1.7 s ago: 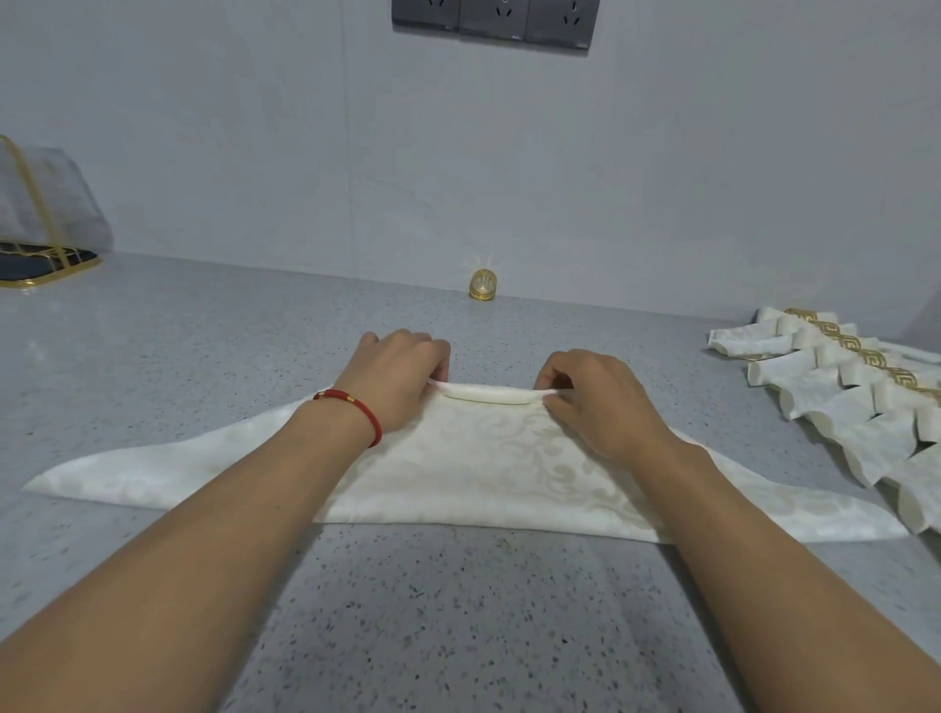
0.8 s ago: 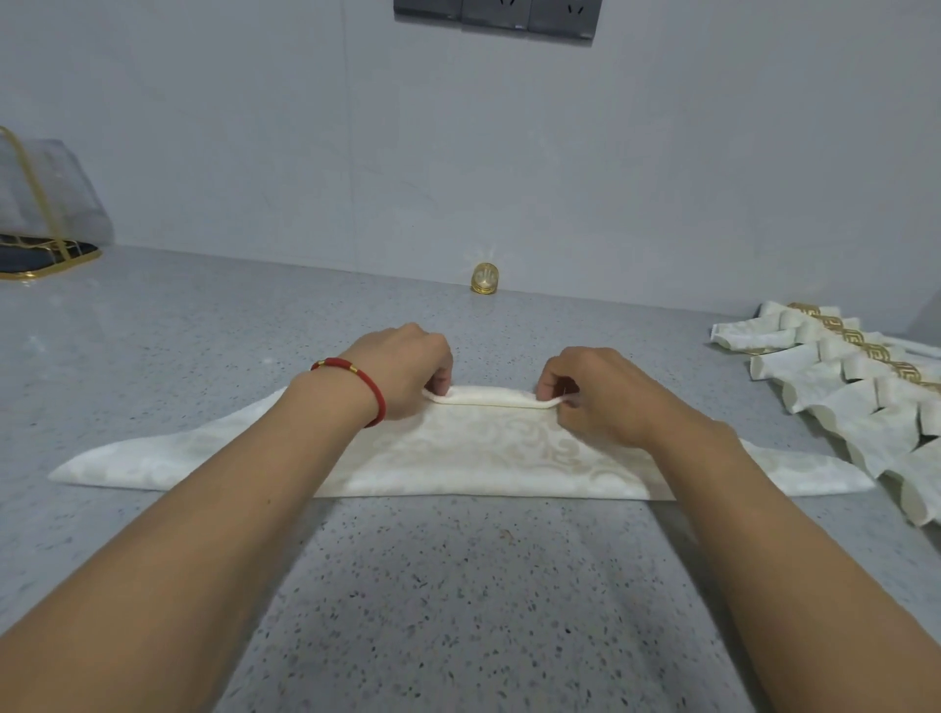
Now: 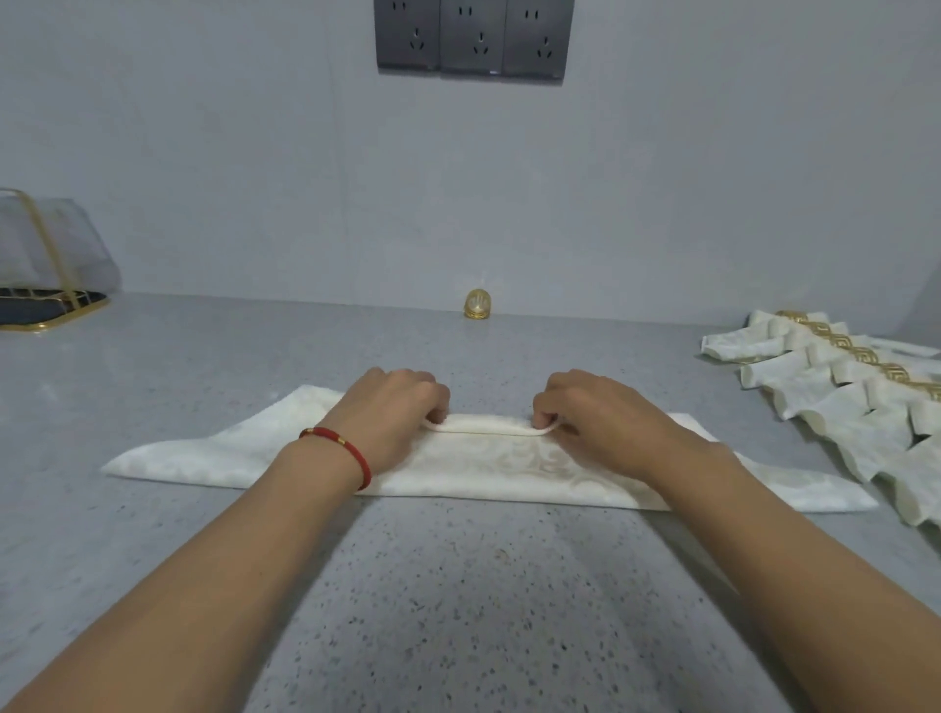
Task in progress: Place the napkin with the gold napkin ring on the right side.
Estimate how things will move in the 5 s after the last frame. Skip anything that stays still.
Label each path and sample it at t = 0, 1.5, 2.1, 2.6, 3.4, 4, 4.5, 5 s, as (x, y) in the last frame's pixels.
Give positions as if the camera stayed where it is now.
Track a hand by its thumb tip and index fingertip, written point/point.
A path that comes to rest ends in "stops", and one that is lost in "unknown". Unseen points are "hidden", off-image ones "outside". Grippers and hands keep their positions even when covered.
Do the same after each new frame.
cream cloth napkin: (488, 459) (484, 452) (482, 443) (477, 437) (444, 444) (459, 446) (497, 455) (526, 453)
left hand: (407, 408)/(439, 411) (421, 421)/(425, 423) (411, 421)/(422, 419) (382, 437)/(420, 437) (435, 433)/(420, 437) (433, 446)/(431, 418) (448, 448)/(446, 444) (455, 448)/(445, 446)
right hand: (563, 421)/(548, 430) (543, 429)/(546, 429) (544, 424)/(537, 416) (546, 439)/(533, 432) (454, 425)/(474, 392) (443, 436)/(467, 391) (493, 389)/(473, 394) (530, 438)/(556, 440)

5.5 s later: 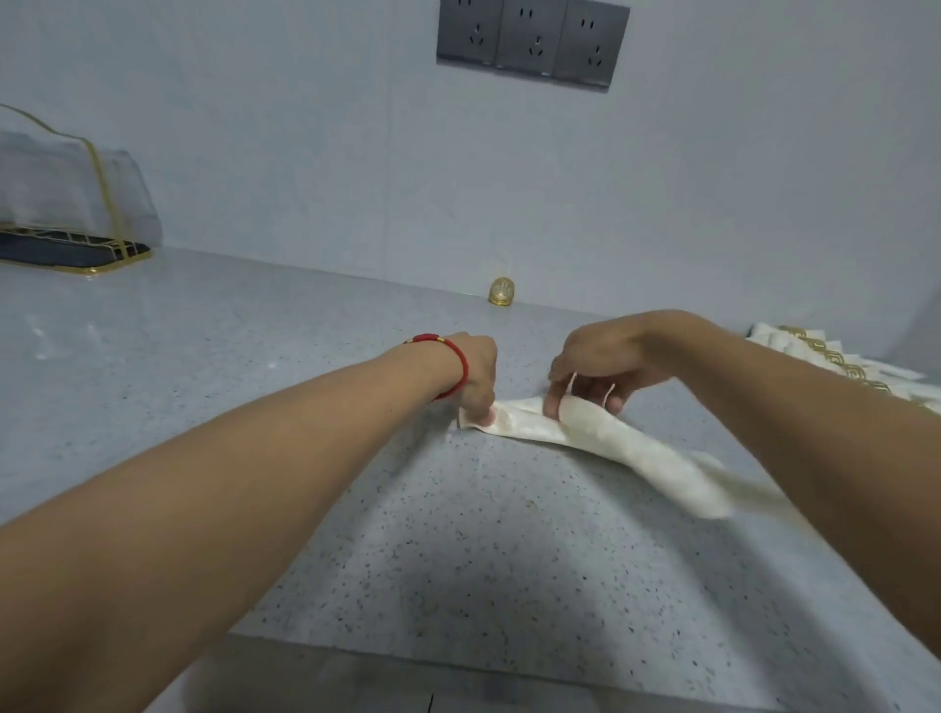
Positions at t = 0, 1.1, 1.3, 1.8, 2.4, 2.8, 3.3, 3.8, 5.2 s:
cream cloth napkin: (551, 423) (504, 416) (505, 419) (499, 411) (503, 370) (489, 340) (475, 330) (474, 333) (512, 353)
gold napkin ring: (501, 291) (501, 291) (501, 291) (501, 291) (501, 291) (501, 291) (551, 314) (621, 345) (593, 382)
left hand: (484, 417)/(475, 402) (487, 394)/(484, 397) (504, 402)/(487, 402) (499, 395)/(490, 389) (493, 355)/(493, 355) (468, 341)/(472, 336) (455, 335)/(458, 328) (450, 341)/(454, 340) (489, 365)/(485, 354)
right hand: (553, 381)/(554, 417) (514, 414)/(531, 402) (512, 419)/(532, 403) (512, 414)/(513, 401) (503, 360)/(495, 359) (512, 304)/(502, 305) (502, 293)/(496, 281) (634, 333)/(623, 327) (591, 403)/(594, 364)

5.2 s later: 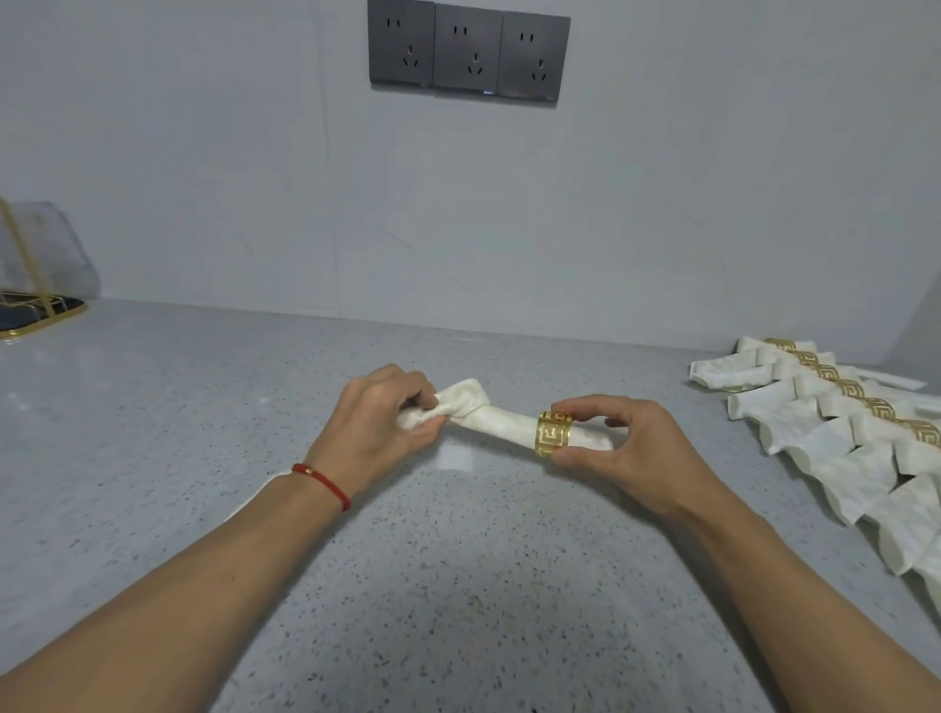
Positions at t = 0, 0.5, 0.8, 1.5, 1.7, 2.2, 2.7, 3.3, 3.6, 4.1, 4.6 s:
cream cloth napkin: (460, 404) (474, 411) (483, 424) (480, 419) (483, 422) (485, 430) (506, 424) (643, 410) (856, 475) outside outside
gold napkin ring: (553, 434) (513, 417) (518, 421) (498, 418) (504, 418) (480, 429) (512, 422) (665, 412) (930, 491) outside outside
left hand: (435, 420)/(429, 409) (459, 431)/(453, 418) (466, 444)/(462, 431) (477, 436)/(470, 405) (496, 445)/(486, 372) (488, 450)/(485, 409) (495, 429)/(493, 381) (618, 417)/(613, 413) (858, 471)/(813, 471) outside outside
right hand: (551, 460)/(554, 412) (512, 424)/(519, 393) (521, 431)/(524, 381) (520, 411)/(517, 431) (529, 409)/(528, 424) (533, 437)/(530, 437) (543, 400)/(540, 415) (685, 375)/(696, 406) (926, 444)/(891, 452) outside outside

